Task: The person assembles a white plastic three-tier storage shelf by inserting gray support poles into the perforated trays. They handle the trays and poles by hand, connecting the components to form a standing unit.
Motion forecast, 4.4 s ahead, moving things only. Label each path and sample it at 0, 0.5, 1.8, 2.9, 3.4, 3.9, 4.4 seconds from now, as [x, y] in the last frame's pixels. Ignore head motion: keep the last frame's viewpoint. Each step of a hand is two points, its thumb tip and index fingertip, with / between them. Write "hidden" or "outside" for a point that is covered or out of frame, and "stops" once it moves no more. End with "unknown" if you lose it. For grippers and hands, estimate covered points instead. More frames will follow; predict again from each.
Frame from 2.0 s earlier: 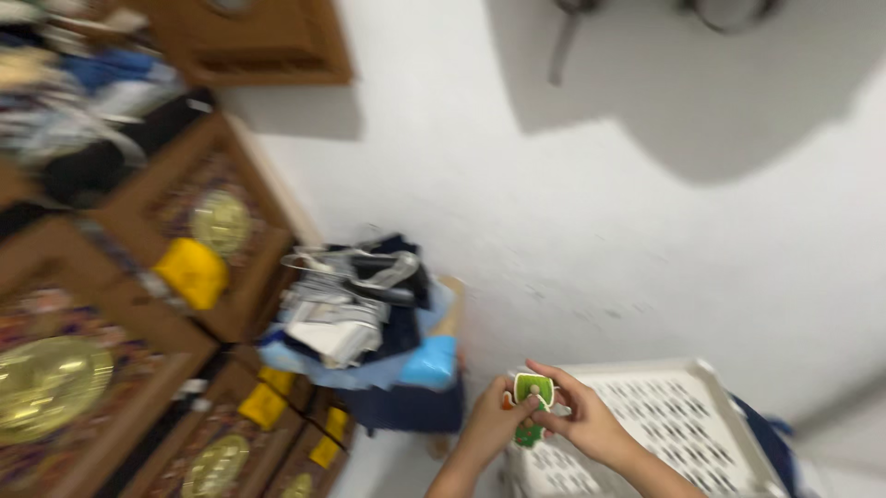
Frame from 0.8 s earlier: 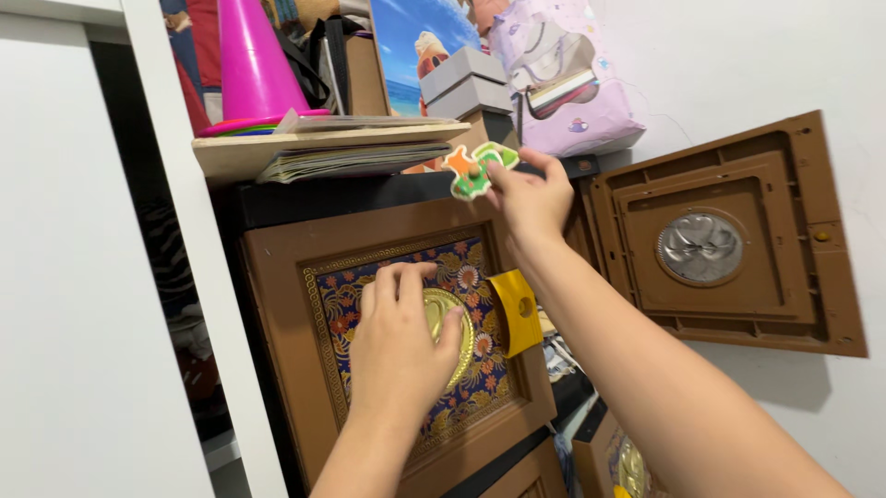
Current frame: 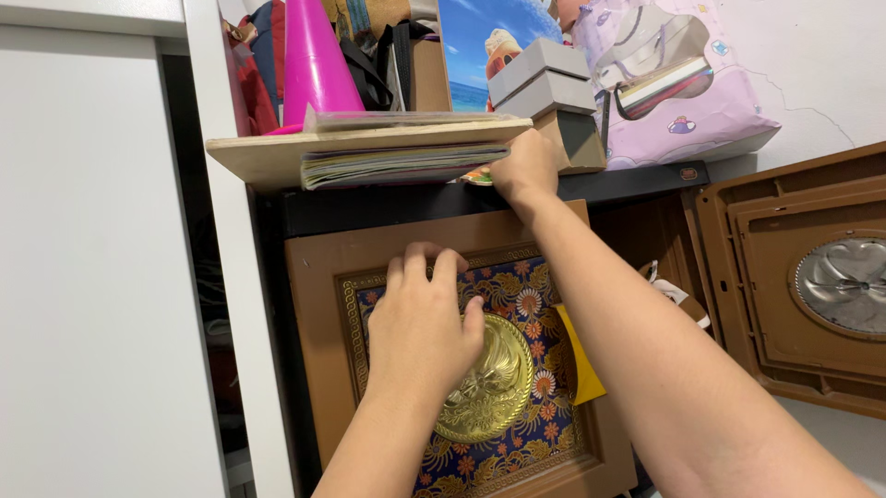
right hand: [493, 157]/[501, 141] [469, 182]/[480, 185] unknown

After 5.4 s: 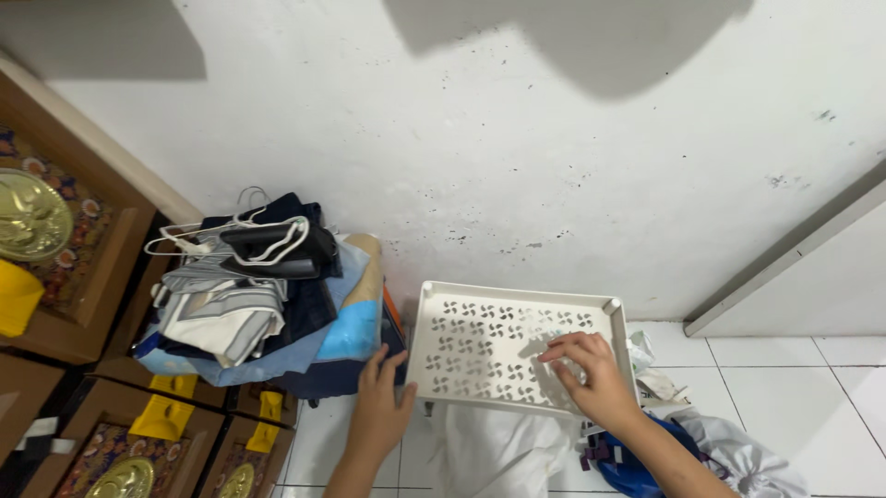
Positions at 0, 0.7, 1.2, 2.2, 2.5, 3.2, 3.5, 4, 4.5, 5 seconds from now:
white cloth drawstring bag: [501, 450] [501, 450] [501, 450] [573, 474] [673, 490] [603, 427] [579, 437] [540, 488] stops
beige toothed headbands: hidden hidden hidden [472, 446] [472, 446] [472, 446] [475, 443] [499, 484] [507, 480] [506, 474]
left hand: [414, 387]/[402, 355] [399, 465]/[392, 421] [421, 424]/[408, 403] [426, 429]/[410, 414] [478, 431]/[487, 428] [460, 416]/[468, 402] [462, 418]/[467, 410] [489, 447]/[498, 439] [487, 442]/[491, 434] [509, 467]/[513, 467]
right hand: [556, 366]/[546, 359] outside/[492, 480] [519, 470]/[509, 450] [613, 496]/[631, 481] outside [617, 442]/[630, 442] [598, 447]/[616, 449] [528, 468]/[519, 458] [544, 469]/[538, 473] [538, 466]/[533, 470]

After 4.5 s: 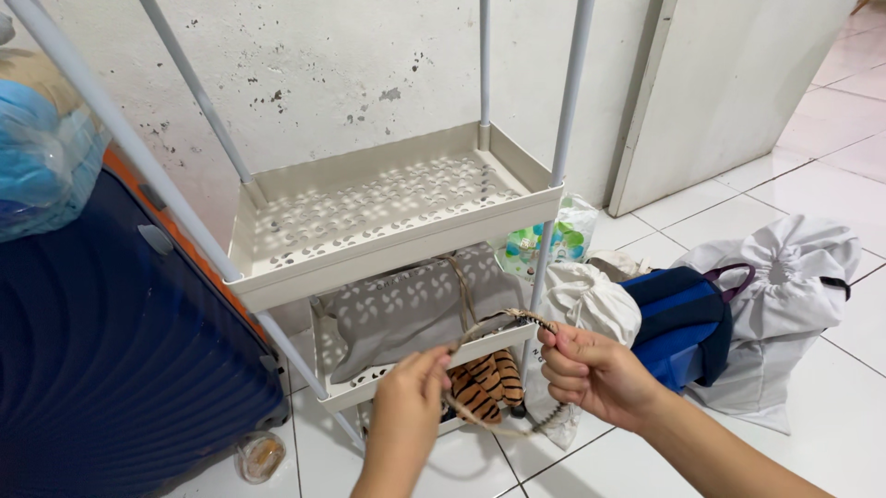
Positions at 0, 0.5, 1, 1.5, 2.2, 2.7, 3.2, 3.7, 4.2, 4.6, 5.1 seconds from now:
beige toothed headbands: [505, 371] [499, 375] [521, 438] [562, 312] [622, 290] [587, 310] stops
gray drawstring dust bag: [422, 307] [422, 307] [422, 307] [422, 307] [449, 297] [437, 325] [420, 337] [509, 314] [640, 386] [648, 395] [664, 413]
left hand: [441, 361]/[444, 351] [503, 388]/[510, 388] [459, 362]/[455, 368] [497, 399]/[501, 395] [429, 340]/[393, 282] [462, 380]/[457, 359] [454, 392]/[455, 389] [367, 364]/[371, 347] [408, 376]/[411, 370] [408, 376]/[404, 375] [416, 376]/[412, 380]
right hand: [562, 332]/[555, 346] [550, 340]/[545, 351] [537, 408]/[536, 425] [597, 302]/[585, 306] [639, 315]/[641, 312] [530, 381]/[516, 322] [504, 349]/[489, 309] [595, 330]/[586, 277] [681, 373]/[662, 336] [713, 408]/[712, 374] [525, 431]/[505, 406]

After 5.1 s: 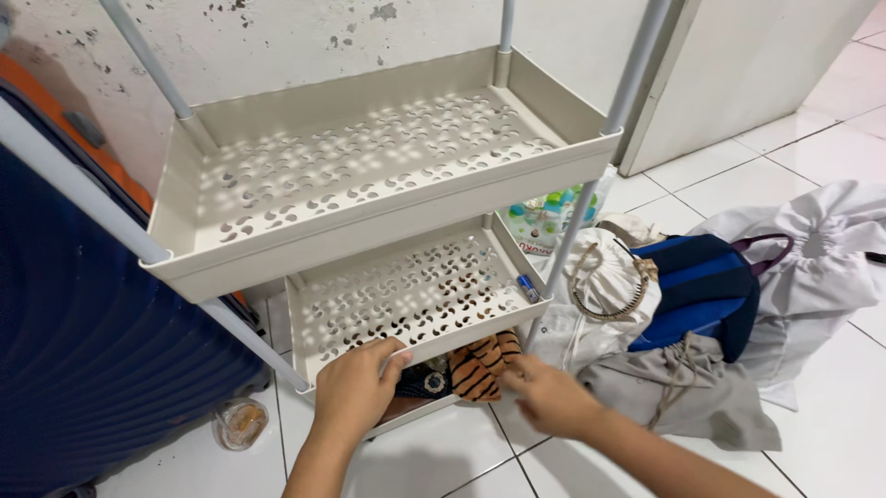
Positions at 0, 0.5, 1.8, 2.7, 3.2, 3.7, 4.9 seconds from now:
tiger-striped plush bag: [483, 364] [471, 368] [658, 271] [645, 284] stops
brown clutch with crocheted owl pouch: [422, 383] [422, 383] [422, 383] [435, 367] [439, 367] [533, 448] [727, 280]
small blue battery: [527, 288] [527, 288] [527, 288] [527, 288] [527, 288] [527, 288] [510, 283]
left hand: [405, 354]/[400, 356] [401, 353]/[397, 359] [430, 412]/[424, 386] [407, 370]/[369, 375] [414, 363]/[395, 358] [498, 448]/[492, 432] [507, 291]/[504, 270]
right hand: [521, 408]/[501, 381] [507, 374]/[495, 358] [680, 325]/[667, 301] [493, 402]/[487, 360] [511, 356]/[514, 353] [549, 405]/[552, 409] [733, 302]/[821, 297]

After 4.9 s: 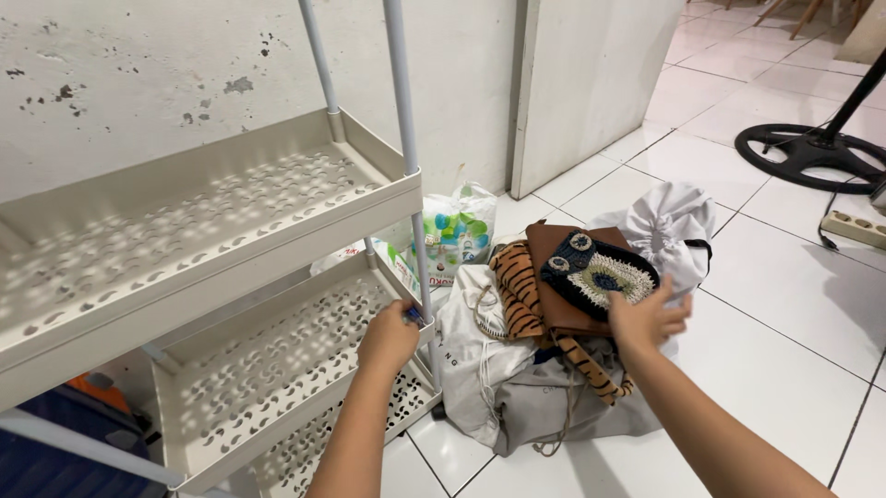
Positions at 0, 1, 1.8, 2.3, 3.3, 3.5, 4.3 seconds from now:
white plastic tiered storage shelf: [221, 270] [221, 270] [221, 270] [18, 157] outside [43, 122] [13, 173]
brown clutch with crocheted owl pouch: [592, 277] [625, 288] stops
left hand: [412, 322]/[409, 303] [477, 370]/[479, 353] [404, 389]/[413, 364] unknown
right hand: [610, 294]/[672, 277] [526, 347]/[521, 337] [451, 266]/[436, 256] outside outside/[314, 23] [395, 31]/[416, 10] outside

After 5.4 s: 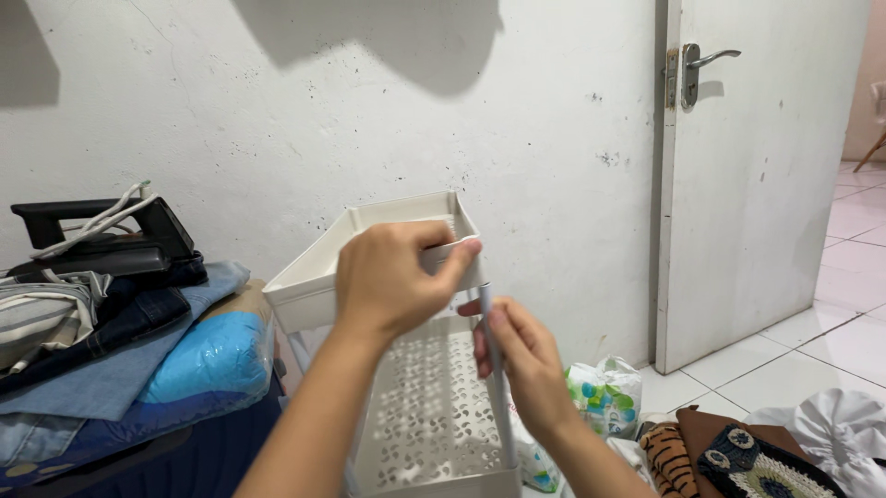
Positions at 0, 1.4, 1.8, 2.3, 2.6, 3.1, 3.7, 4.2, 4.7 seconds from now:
white plastic tiered storage shelf: [408, 380] [407, 371] [402, 377] [436, 373] [421, 379] [449, 378] [456, 379] [450, 381] [439, 391]
left hand: [474, 248]/[452, 262] [569, 237]/[525, 244] [549, 229]/[508, 244] [439, 173]/[429, 211] [539, 247]/[512, 236] [547, 244]/[497, 253] [535, 238]/[488, 261] [525, 230]/[482, 210] [400, 422]/[394, 419]
right hand: [493, 311]/[463, 317] [576, 254]/[561, 287] [584, 266]/[545, 299] [575, 263]/[568, 251] [552, 244]/[531, 259] [570, 262]/[555, 283] [550, 271]/[550, 292] [556, 260]/[565, 244] [489, 253]/[482, 222]

